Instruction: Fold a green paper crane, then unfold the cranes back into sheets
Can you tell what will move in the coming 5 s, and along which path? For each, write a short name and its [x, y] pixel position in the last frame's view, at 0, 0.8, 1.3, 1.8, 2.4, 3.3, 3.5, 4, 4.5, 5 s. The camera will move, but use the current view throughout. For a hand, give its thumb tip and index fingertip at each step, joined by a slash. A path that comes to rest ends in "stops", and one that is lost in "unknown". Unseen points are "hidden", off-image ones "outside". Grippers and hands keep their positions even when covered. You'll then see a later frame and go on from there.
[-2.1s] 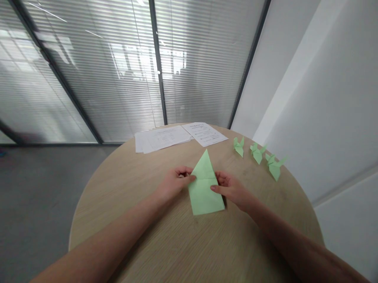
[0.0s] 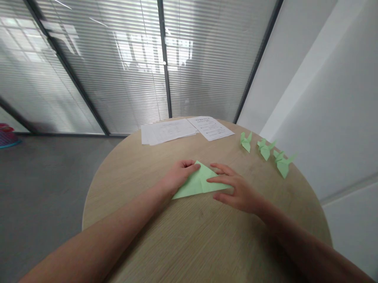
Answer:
green origami paper: [200, 182] [199, 179] [196, 176] [194, 174] [196, 172] [213, 188] [212, 177] [210, 176] [206, 173] [211, 183]
left hand: [202, 166]/[199, 171] [203, 166]/[201, 172] [194, 158]/[193, 163] [191, 157]/[189, 162] [191, 155]/[191, 160] [208, 179]/[203, 178] [206, 172]/[201, 171] [209, 172]/[205, 180] [206, 165]/[203, 178] [208, 171]/[203, 185]
right hand: [214, 191]/[207, 179] [215, 175]/[216, 181] [218, 175]/[222, 180] [221, 173]/[223, 176] [225, 163]/[221, 167] [222, 165]/[219, 171] [216, 170]/[213, 169] [213, 175]/[214, 181] [209, 183]/[211, 185] [210, 178]/[210, 183]

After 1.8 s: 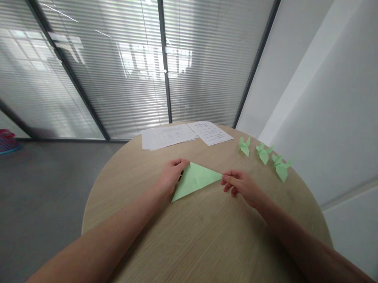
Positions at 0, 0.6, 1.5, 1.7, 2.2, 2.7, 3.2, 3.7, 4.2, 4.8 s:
green origami paper: [194, 179] [197, 177] [213, 193] [212, 182] [210, 181] [206, 177] [211, 188] [209, 196] [209, 199] [217, 181]
left hand: [191, 162]/[189, 167] [191, 160]/[191, 165] [208, 184]/[204, 183] [206, 177]/[201, 176] [209, 176]/[205, 185] [206, 170]/[203, 183] [208, 176]/[203, 190] [207, 175]/[206, 181] [203, 168]/[200, 173] [211, 180]/[201, 193]
right hand: [221, 178]/[223, 181] [225, 168]/[221, 172] [222, 170]/[219, 176] [216, 175]/[213, 173] [213, 180]/[214, 186] [210, 188]/[211, 190] [210, 183]/[210, 188] [208, 192]/[210, 197] [207, 192]/[211, 197] [217, 174]/[216, 178]

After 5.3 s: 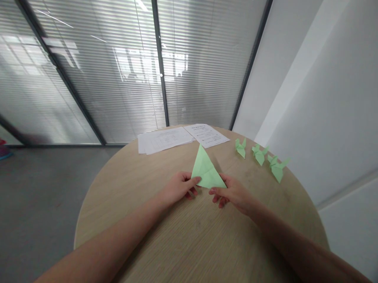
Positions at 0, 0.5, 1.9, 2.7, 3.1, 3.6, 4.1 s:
green origami paper: [206, 171] [200, 163] [208, 178] [210, 177] [206, 188] [212, 186] [206, 192]
left hand: [203, 178]/[200, 187] [195, 169]/[194, 177] [213, 187]/[200, 159] [200, 186]/[205, 164] [199, 177]/[206, 169] [196, 191]/[206, 178] [202, 177]/[200, 184]
right hand: [208, 192]/[209, 182] [214, 180]/[215, 188] [209, 186]/[209, 168] [208, 184]/[203, 174] [209, 184]/[207, 167] [222, 186]/[213, 178] [222, 193]/[210, 172]

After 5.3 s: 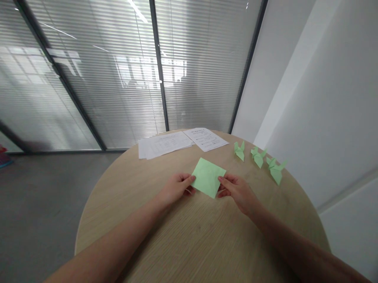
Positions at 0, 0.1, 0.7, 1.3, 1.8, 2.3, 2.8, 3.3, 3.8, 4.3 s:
green origami paper: [208, 178] [206, 182] [208, 206] [206, 210] [208, 209] [210, 210] [218, 212] [221, 215] [218, 214] [219, 212]
left hand: [199, 177]/[197, 185] [199, 177]/[200, 180] [206, 190]/[199, 201] [205, 187]/[202, 194] [204, 185]/[202, 195] [206, 187]/[202, 198] [207, 195]/[210, 195] [214, 211]/[216, 203] [206, 219]/[204, 224] [206, 210]/[209, 214]
right hand: [216, 178]/[215, 183] [214, 181]/[214, 185] [211, 186]/[209, 190] [210, 188]/[207, 192] [211, 185]/[208, 190] [211, 183]/[211, 189] [213, 188]/[214, 192] stops

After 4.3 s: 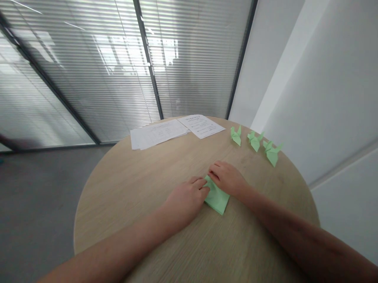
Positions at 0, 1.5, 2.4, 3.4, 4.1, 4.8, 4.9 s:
green origami paper: [215, 196] [210, 192] [210, 192] [207, 190] [204, 170] [208, 169] [208, 173]
left hand: [202, 195]/[206, 198] [206, 198]/[210, 200] [205, 198]/[200, 189] [195, 182]/[196, 176] [191, 163]/[190, 173] [203, 171]/[201, 182] [202, 170]/[203, 179]
right hand: [210, 173]/[211, 176] [215, 180]/[208, 180] [215, 183]/[214, 184] [211, 181]/[212, 176] [212, 168]/[212, 169] [213, 165]/[212, 160] [212, 167]/[211, 164]

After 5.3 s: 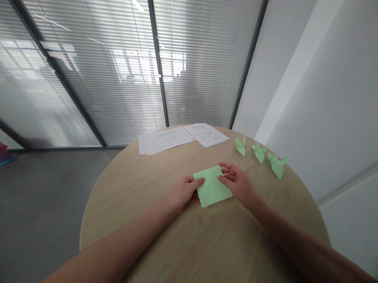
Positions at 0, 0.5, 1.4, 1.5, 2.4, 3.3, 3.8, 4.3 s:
green origami paper: [213, 186] [211, 185] [210, 184] [210, 184] [209, 183] [202, 179] stops
left hand: [207, 178]/[206, 187] [205, 178]/[205, 187] [207, 176]/[207, 185] [208, 177]/[208, 186] [205, 178]/[206, 184] [196, 168]/[199, 173] stops
right hand: [218, 177]/[218, 165] [219, 178]/[216, 165] [217, 183]/[207, 176] [217, 180]/[209, 175] [216, 178]/[214, 165] [218, 179]/[217, 173] [215, 180]/[218, 183] [220, 181]/[215, 182]

